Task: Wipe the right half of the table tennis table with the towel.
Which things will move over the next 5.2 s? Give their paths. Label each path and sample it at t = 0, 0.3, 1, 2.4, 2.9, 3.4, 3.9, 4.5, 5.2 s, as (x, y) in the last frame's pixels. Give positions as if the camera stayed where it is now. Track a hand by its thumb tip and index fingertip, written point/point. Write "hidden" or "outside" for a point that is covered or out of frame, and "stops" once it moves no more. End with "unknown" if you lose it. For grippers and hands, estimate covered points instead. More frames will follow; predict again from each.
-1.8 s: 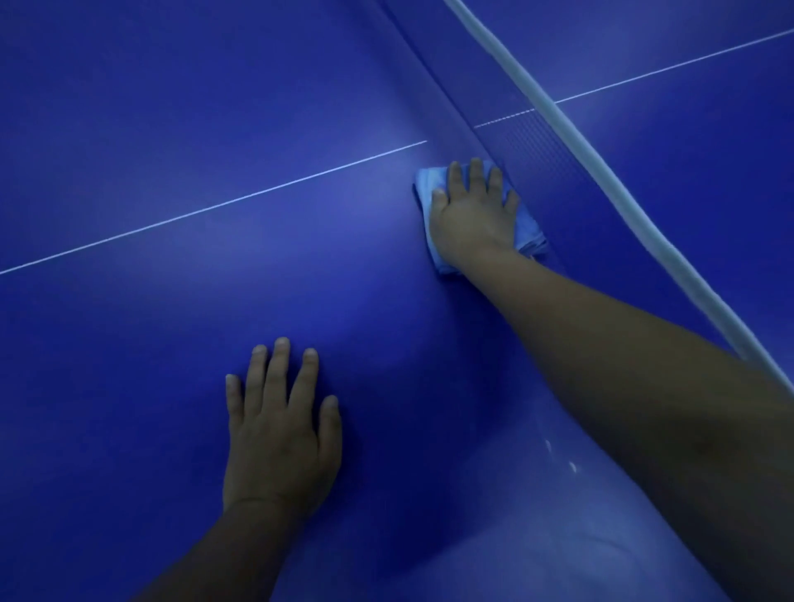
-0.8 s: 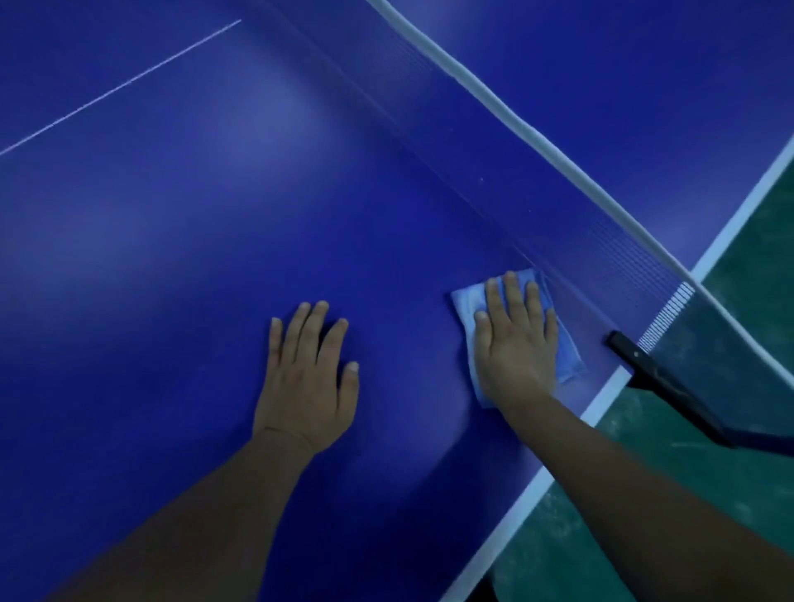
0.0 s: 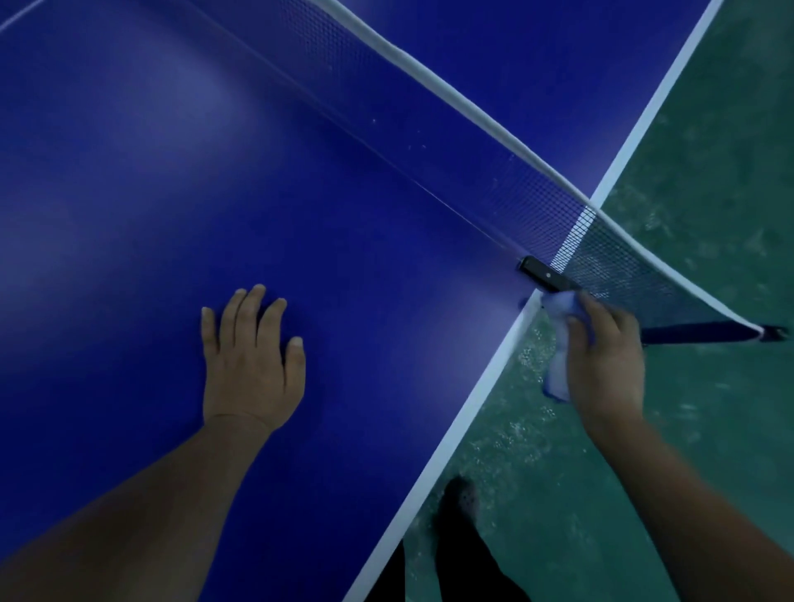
blue towel: (566, 344) (454, 297) (445, 261) (417, 221) (480, 268) (441, 242) (489, 290) (513, 313) (417, 414)
left hand: (291, 336)/(271, 304) (286, 333)/(267, 304) (286, 335)/(270, 306) (293, 337)/(272, 310) (304, 342)/(293, 316) (304, 342)/(292, 314) (305, 341)/(292, 313) (307, 351)/(289, 320) (248, 423)/(236, 394)
right hand: (574, 320)/(583, 296) (438, 279)/(436, 248) (420, 250)/(418, 232) (398, 200)/(404, 175) (471, 246)/(476, 223) (419, 223)/(429, 194) (478, 269)/(483, 243) (520, 285)/(520, 273) (386, 411)/(381, 398)

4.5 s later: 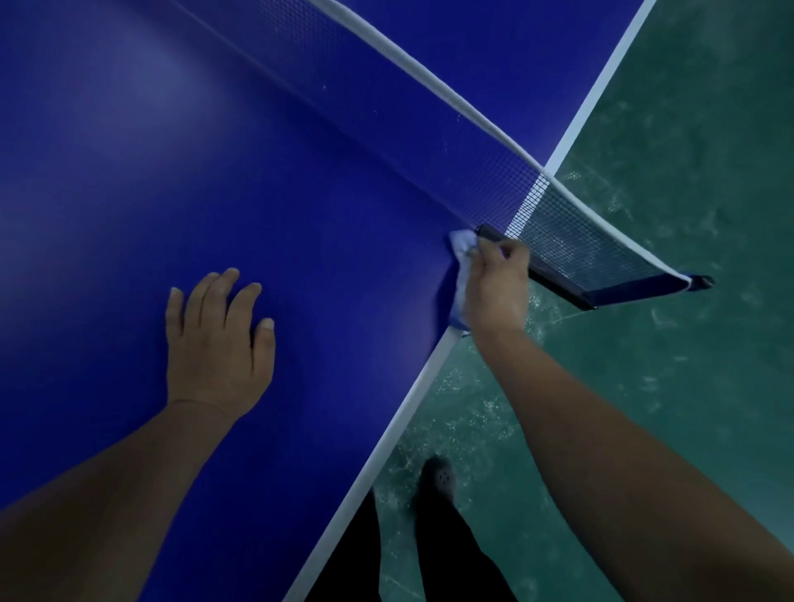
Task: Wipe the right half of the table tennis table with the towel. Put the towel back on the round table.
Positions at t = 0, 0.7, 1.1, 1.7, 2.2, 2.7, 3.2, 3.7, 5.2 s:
blue towel: (469, 281) (376, 380) (338, 366) (346, 258) (391, 285) (462, 272) (506, 338) (743, 452) outside
left hand: (260, 319)/(243, 291) (201, 392)/(189, 366) (191, 418)/(176, 388) (292, 370)/(281, 341) (301, 369)/(290, 342) (305, 371)/(300, 341) (347, 383)/(339, 355) (624, 427)/(617, 396) outside
right hand: (474, 252)/(475, 241) (346, 379)/(341, 366) (309, 349)/(307, 343) (302, 231)/(321, 208) (357, 266)/(365, 254) (444, 239)/(450, 231) (512, 303)/(508, 302) (749, 410)/(723, 390) outside

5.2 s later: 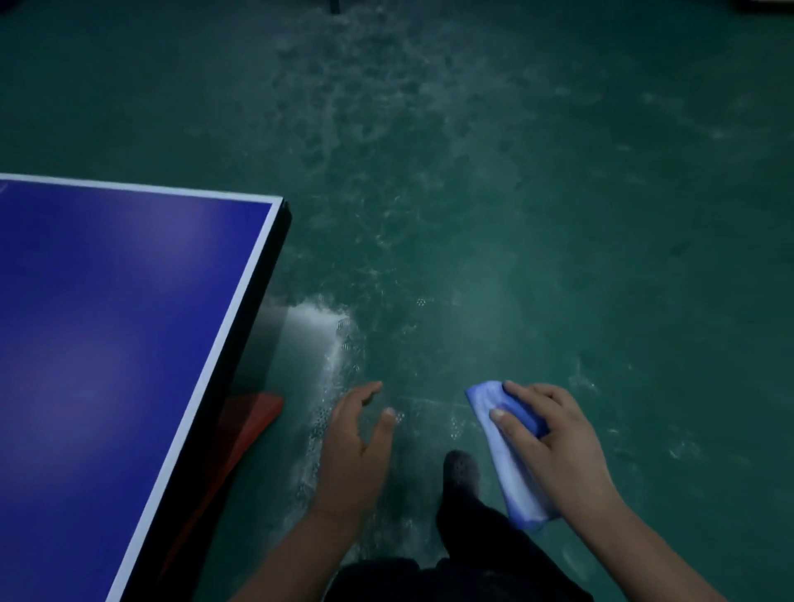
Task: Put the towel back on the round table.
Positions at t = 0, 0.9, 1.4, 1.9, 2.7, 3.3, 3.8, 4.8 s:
blue towel: (512, 452) (419, 49) outside outside outside outside outside outside
left hand: (390, 410)/(385, 385) (347, 46)/(343, 29) outside outside outside outside outside outside
right hand: (496, 419)/(501, 390) (412, 42)/(416, 32) outside outside outside outside outside outside

